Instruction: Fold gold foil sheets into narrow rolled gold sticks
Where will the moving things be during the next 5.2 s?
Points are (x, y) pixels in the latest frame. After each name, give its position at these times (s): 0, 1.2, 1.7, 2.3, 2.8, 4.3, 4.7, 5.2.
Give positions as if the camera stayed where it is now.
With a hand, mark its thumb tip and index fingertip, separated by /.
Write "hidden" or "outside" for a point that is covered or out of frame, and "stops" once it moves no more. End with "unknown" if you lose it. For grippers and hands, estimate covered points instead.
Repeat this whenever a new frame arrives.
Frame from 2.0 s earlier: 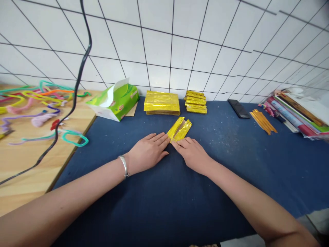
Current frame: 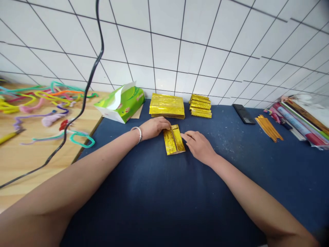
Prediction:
left hand: (165, 127)/(171, 130) (167, 141)/(173, 132) (165, 141)/(171, 132) (165, 142)/(172, 133) (163, 151)/(171, 141) (167, 155)/(166, 152) (170, 150)/(167, 152) (170, 152)/(166, 150)
right hand: (190, 142)/(181, 135) (185, 145)/(177, 129) (182, 145)/(175, 129) (183, 149)/(173, 144) (182, 151)/(174, 144) (182, 153)/(178, 152) (181, 149)/(179, 151) (181, 147)/(182, 149)

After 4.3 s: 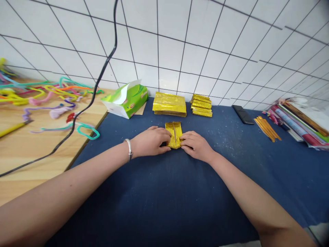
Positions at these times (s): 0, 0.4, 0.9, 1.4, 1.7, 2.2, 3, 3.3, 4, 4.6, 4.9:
left hand: (170, 148)/(168, 146) (172, 144)/(170, 146) (172, 146)/(168, 144) (168, 140)/(164, 143) (167, 140)/(163, 143) (167, 141)/(162, 143) (168, 150)/(170, 150) (167, 152)/(171, 151) (164, 155)/(170, 150) (163, 154)/(165, 155) (163, 151)/(166, 151)
right hand: (184, 147)/(180, 147) (182, 143)/(181, 145) (183, 141)/(183, 144) (180, 142)/(180, 144) (180, 142)/(182, 145) (178, 142)/(183, 145) (183, 142)/(181, 138) (177, 152)/(171, 143) (180, 153)/(178, 145) (181, 152)/(178, 145) (186, 149)/(178, 145)

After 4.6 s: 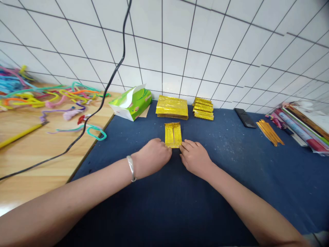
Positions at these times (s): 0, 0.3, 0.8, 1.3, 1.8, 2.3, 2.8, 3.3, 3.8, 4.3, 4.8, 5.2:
left hand: (165, 156)/(166, 156) (165, 153)/(168, 153) (164, 158)/(166, 158) (164, 158)/(166, 159) (166, 156)/(165, 155) (168, 141)/(167, 142) (162, 131)/(166, 129) (165, 139)/(171, 128) (163, 136)/(168, 133) (165, 140)/(169, 137) (164, 142)/(169, 140) (162, 150)/(170, 140)
right hand: (182, 154)/(179, 147) (187, 152)/(179, 147) (184, 156)/(180, 146) (184, 157)/(180, 145) (183, 152)/(181, 143) (180, 153)/(180, 141) (180, 153)/(179, 143) (182, 152)/(179, 144) (180, 153)/(179, 144) (188, 148)/(182, 141) stops

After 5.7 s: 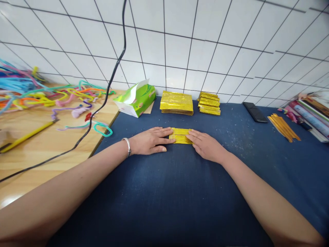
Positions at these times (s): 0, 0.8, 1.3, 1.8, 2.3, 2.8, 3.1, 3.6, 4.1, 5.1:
left hand: (165, 150)/(175, 142) (161, 146)/(172, 142) (161, 144)/(171, 142) (161, 144)/(171, 142) (162, 144)/(170, 142) (162, 144)/(170, 142) (162, 145)/(170, 142) (164, 144)/(170, 140) (164, 143)/(170, 142) (167, 138)/(165, 141)
right hand: (195, 145)/(187, 137) (194, 147)/(186, 144) (193, 146)/(188, 146) (192, 147)/(187, 146) (191, 145)/(187, 144) (191, 146)/(187, 145) (191, 146)/(188, 146) (192, 144)/(188, 143) (192, 146)/(188, 145) (193, 142)/(193, 145)

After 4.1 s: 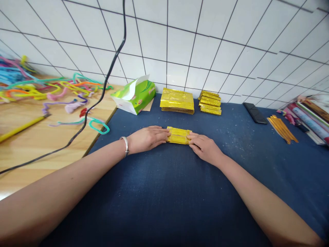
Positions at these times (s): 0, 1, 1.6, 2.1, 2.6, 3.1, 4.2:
left hand: (164, 142)/(170, 141) (167, 137)/(166, 140) (164, 141)/(168, 141) (165, 142)/(169, 143) (167, 142)/(169, 142) (168, 138)/(166, 140) (169, 137)/(168, 139)

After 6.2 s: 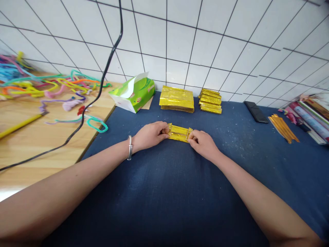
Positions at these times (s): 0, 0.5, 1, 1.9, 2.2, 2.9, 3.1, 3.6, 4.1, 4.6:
left hand: (168, 136)/(166, 135) (167, 140)/(172, 140) (165, 141)/(172, 141) (165, 135)/(172, 136) (165, 138)/(172, 138) (165, 138)/(171, 138) (165, 139)/(171, 140) (168, 139)/(171, 140) (169, 138)/(171, 137) (171, 131)/(170, 131)
right hand: (191, 140)/(191, 141) (190, 142)/(184, 140) (190, 144)/(180, 141) (191, 144)/(186, 140) (193, 143)/(188, 141) (194, 143)/(188, 143) (194, 143)/(189, 142) (194, 141)/(190, 141) (194, 140)/(190, 139) (195, 134)/(192, 134)

